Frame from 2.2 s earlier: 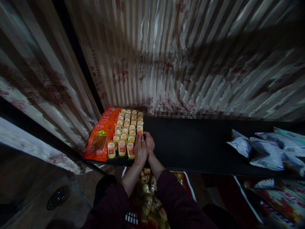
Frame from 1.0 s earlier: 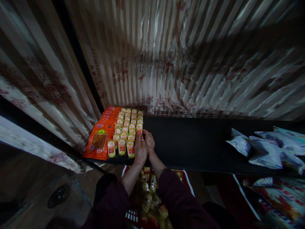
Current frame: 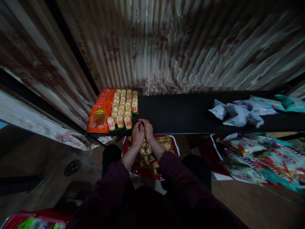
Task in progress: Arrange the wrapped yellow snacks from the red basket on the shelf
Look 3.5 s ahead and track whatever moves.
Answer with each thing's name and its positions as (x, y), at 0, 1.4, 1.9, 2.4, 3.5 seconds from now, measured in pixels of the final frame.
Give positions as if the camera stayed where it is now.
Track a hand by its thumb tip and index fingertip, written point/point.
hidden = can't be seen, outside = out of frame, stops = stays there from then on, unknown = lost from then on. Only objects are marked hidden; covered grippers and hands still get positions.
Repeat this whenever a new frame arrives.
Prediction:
left hand: (140, 126)/(141, 122) (144, 169)/(147, 164) unknown
right hand: (142, 125)/(138, 121) (147, 163)/(144, 162) (149, 162)/(146, 160) (150, 158)/(148, 158) (151, 155)/(150, 153)

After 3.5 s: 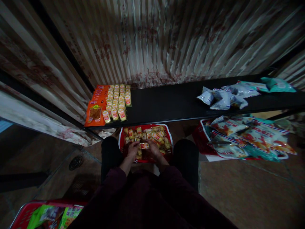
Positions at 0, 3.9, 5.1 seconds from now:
yellow wrapped snack with red label: (144, 146) (144, 135) (141, 139)

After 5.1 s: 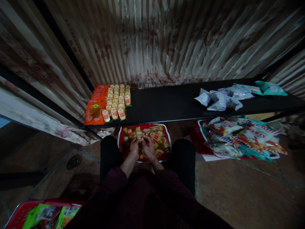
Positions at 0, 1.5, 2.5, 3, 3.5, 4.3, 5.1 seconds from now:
yellow wrapped snack with red label: (140, 138) (141, 141) (144, 137) (144, 136) (145, 137) (143, 139) (139, 131)

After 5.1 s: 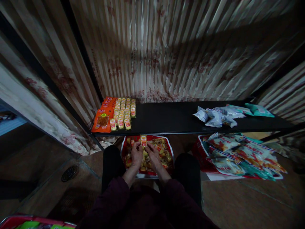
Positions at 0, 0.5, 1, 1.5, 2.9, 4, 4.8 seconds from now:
yellow wrapped snack with red label: (143, 141) (141, 131) (140, 123) (138, 119) (134, 114) stops
left hand: (141, 146)/(141, 144) (139, 137)/(139, 134) (137, 131)/(138, 125) (137, 126)/(138, 121) (138, 120)/(137, 116) (138, 119)/(136, 116) (139, 125)/(139, 121)
right hand: (146, 146)/(145, 142) (143, 135)/(143, 132) (141, 126)/(141, 124) (140, 123)/(140, 121) (137, 120)/(135, 117) (138, 120)/(136, 116) (139, 125)/(136, 121)

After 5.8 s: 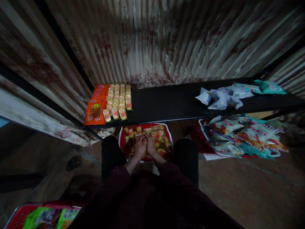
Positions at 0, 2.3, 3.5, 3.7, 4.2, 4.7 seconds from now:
left hand: (144, 140)/(147, 137) (150, 141)/(147, 138) (149, 142)/(147, 138) (149, 142)/(148, 139) (147, 142)/(145, 141) (145, 142)/(143, 145)
right hand: (145, 138)/(140, 135) (152, 141)/(150, 137) (150, 142)/(148, 139) stops

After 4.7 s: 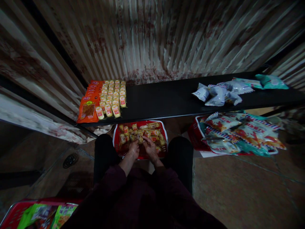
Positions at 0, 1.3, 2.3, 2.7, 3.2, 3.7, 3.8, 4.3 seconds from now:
yellow wrapped snack with red label: (140, 139) (140, 138) (141, 135) (143, 136) (144, 135) (142, 135) (141, 135) (140, 130)
left hand: (139, 139)/(137, 143) (140, 141)/(138, 141) (141, 141)/(139, 138) (142, 142)/(142, 138) (143, 141)/(142, 136) (140, 140)/(139, 135) (139, 140)/(138, 134) (137, 137)/(137, 130)
right hand: (144, 141)/(142, 138) (143, 141)/(143, 137) (142, 141)/(142, 137) (144, 140)/(144, 138) (146, 140)/(146, 138) (144, 140)/(144, 136) (144, 139)/(143, 136) (142, 136)/(142, 131)

